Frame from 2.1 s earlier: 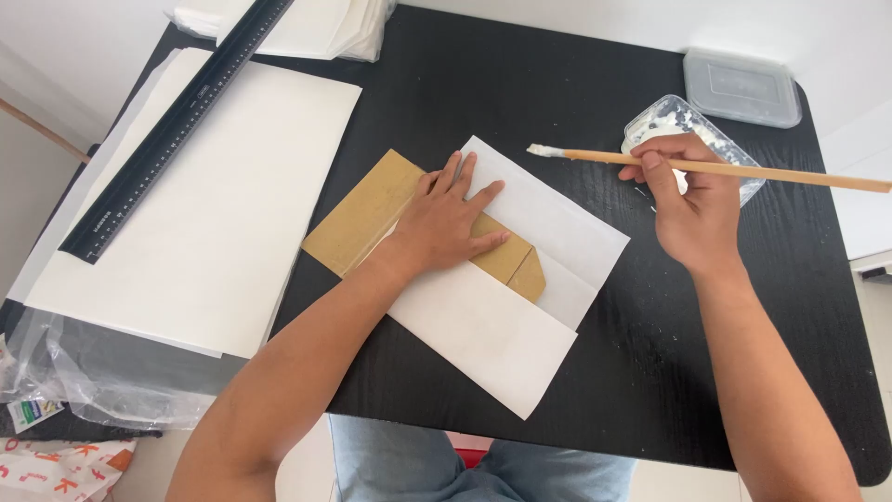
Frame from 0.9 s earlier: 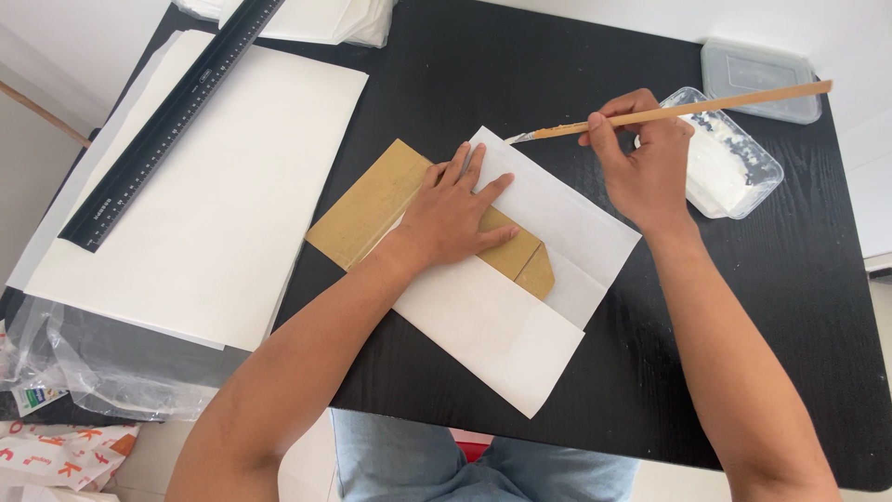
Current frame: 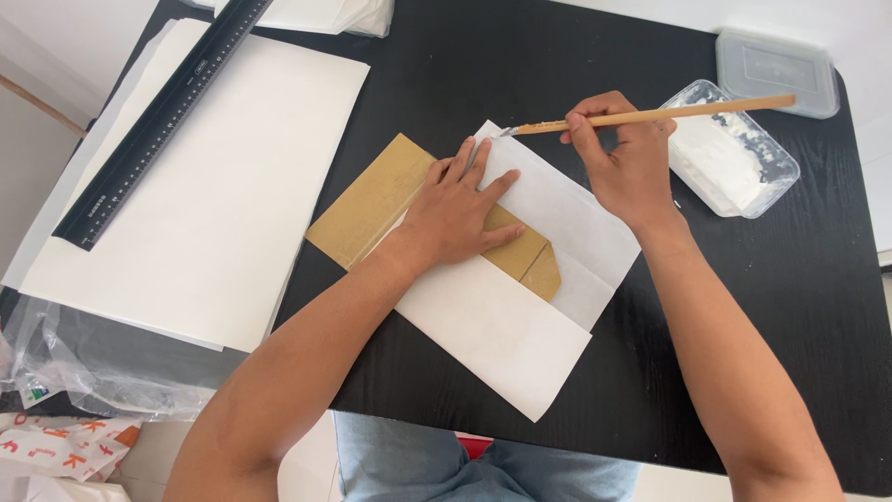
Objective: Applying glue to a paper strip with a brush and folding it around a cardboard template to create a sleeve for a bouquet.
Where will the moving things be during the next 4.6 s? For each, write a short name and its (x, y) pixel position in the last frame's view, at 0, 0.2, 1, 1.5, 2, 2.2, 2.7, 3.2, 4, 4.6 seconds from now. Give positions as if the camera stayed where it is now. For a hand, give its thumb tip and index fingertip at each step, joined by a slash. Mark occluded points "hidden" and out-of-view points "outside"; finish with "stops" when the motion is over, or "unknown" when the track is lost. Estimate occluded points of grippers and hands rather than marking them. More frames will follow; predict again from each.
wooden glue brush: (647, 116) (668, 125) (737, 158) (741, 153) (739, 161) (741, 154) (747, 168) (748, 182) (757, 193) (732, 192)
right hand: (569, 115)/(570, 124) (596, 121)/(587, 130) (663, 150)/(658, 160) (679, 147)/(673, 155) (681, 163)/(669, 174) (691, 148)/(680, 158) (703, 164)/(691, 174) (691, 170)/(695, 169) (685, 184)/(683, 189) (650, 183)/(655, 181)

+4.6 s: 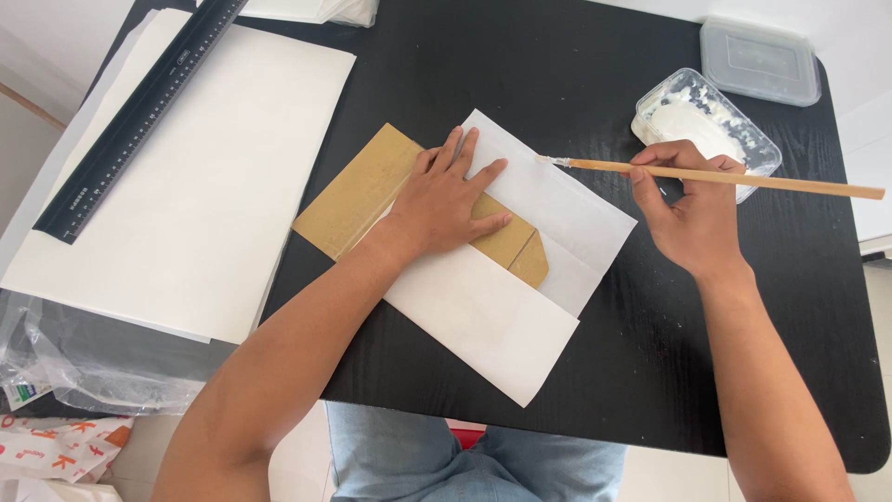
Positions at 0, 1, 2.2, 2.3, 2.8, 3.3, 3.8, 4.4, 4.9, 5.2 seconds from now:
wooden glue brush: (712, 176) (734, 177) (820, 148) (818, 150) (771, 173) (760, 184) (753, 184) (722, 170) stops
right hand: (633, 169)/(638, 167) (649, 173)/(650, 178) (790, 141)/(794, 142) (780, 148)/(784, 148) (749, 169)/(738, 177) (718, 187)/(713, 190) (703, 183)/(702, 189) (659, 156)/(654, 166) (655, 152)/(650, 161) (662, 160)/(657, 168)

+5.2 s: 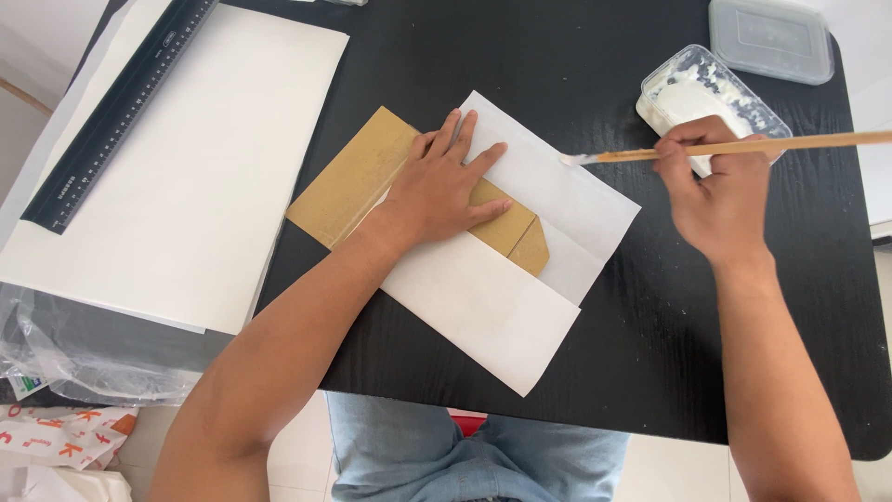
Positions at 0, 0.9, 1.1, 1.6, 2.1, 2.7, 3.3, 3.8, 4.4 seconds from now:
wooden glue brush: (732, 148) (741, 149) (761, 155) (763, 157) (781, 163) (760, 161) (757, 157) (768, 165) (791, 184)
right hand: (668, 141)/(663, 149) (688, 145)/(676, 156) (728, 160)/(710, 182) (731, 155)/(713, 177) (781, 145)/(760, 158) (726, 154)/(713, 172) (716, 143)/(709, 155) (735, 162)/(719, 187) (761, 177)/(759, 177)

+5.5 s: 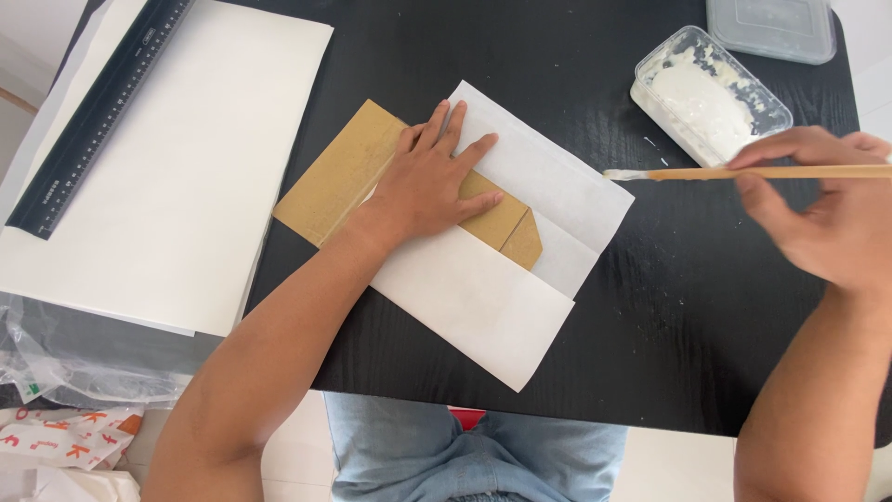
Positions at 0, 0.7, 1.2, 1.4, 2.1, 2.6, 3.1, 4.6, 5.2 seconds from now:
wooden glue brush: (780, 173) (836, 132) (838, 137) (829, 155) (827, 224) stops
left hand: (500, 191)/(495, 136) (500, 192)/(495, 136) (501, 193)/(494, 136) (501, 193)/(494, 137) (502, 194)/(496, 149) (487, 210)/(490, 178) (399, 336)/(385, 311) (406, 314)/(406, 293) (404, 313)/(406, 291)
right hand: (738, 173)/(733, 167) (864, 134)/(851, 129) (837, 147)/(835, 137) (806, 157)/(807, 149) (759, 229)/(764, 212) (746, 232)/(754, 245) (734, 242)/(741, 252) (657, 243)/(625, 208) (753, 246)/(804, 192)

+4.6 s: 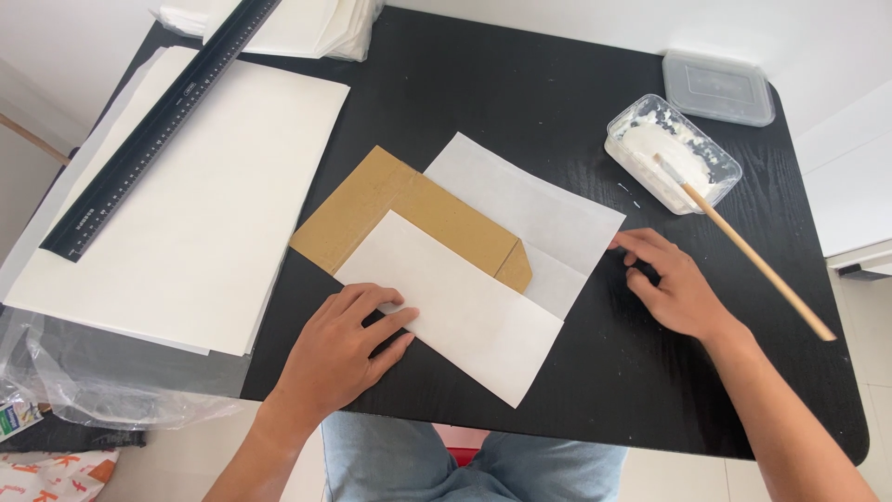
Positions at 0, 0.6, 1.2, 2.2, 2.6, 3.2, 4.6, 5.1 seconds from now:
folded white paper sheet: (484, 275) (479, 274) (479, 275) (483, 273) (478, 269) (469, 269) (494, 256) (471, 252)
brown cardboard template: (413, 212) (413, 212) (413, 212) (413, 212) (413, 212) (413, 212) (410, 202) (414, 194)
left hand: (410, 334)/(411, 315) (409, 333)/(411, 313) (406, 329)/(421, 309) (435, 346)/(428, 310) (439, 350)/(432, 310) (437, 351)/(432, 309) (463, 342)/(477, 301) (473, 327)/(485, 287)
right hand: (634, 273)/(604, 243) (719, 278)/(756, 231) (659, 256)/(656, 229) (613, 208)/(603, 175) (534, 149)/(532, 150) (494, 152)/(522, 169) (523, 155)/(525, 166) (504, 205)/(510, 196)

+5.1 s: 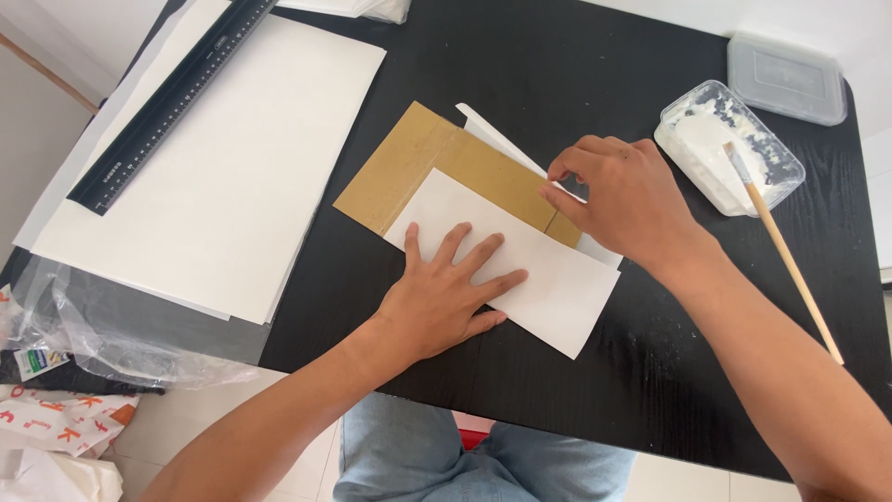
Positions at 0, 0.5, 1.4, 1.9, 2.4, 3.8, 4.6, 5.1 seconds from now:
brown cardboard template: (453, 172) (409, 170) stops
left hand: (504, 316)/(518, 276) (506, 315)/(518, 275) (505, 310)/(518, 266) (505, 310)/(525, 268) (506, 311)/(525, 268) (509, 309)/(528, 266) (509, 309)/(524, 268) (513, 308)/(523, 256)
right hand: (548, 191)/(556, 181) (562, 159)/(570, 152) (535, 214)/(539, 212) (527, 224)/(532, 224) (529, 224)/(537, 229) (525, 229)/(533, 232) (516, 281)/(532, 233) (583, 345)/(617, 292)

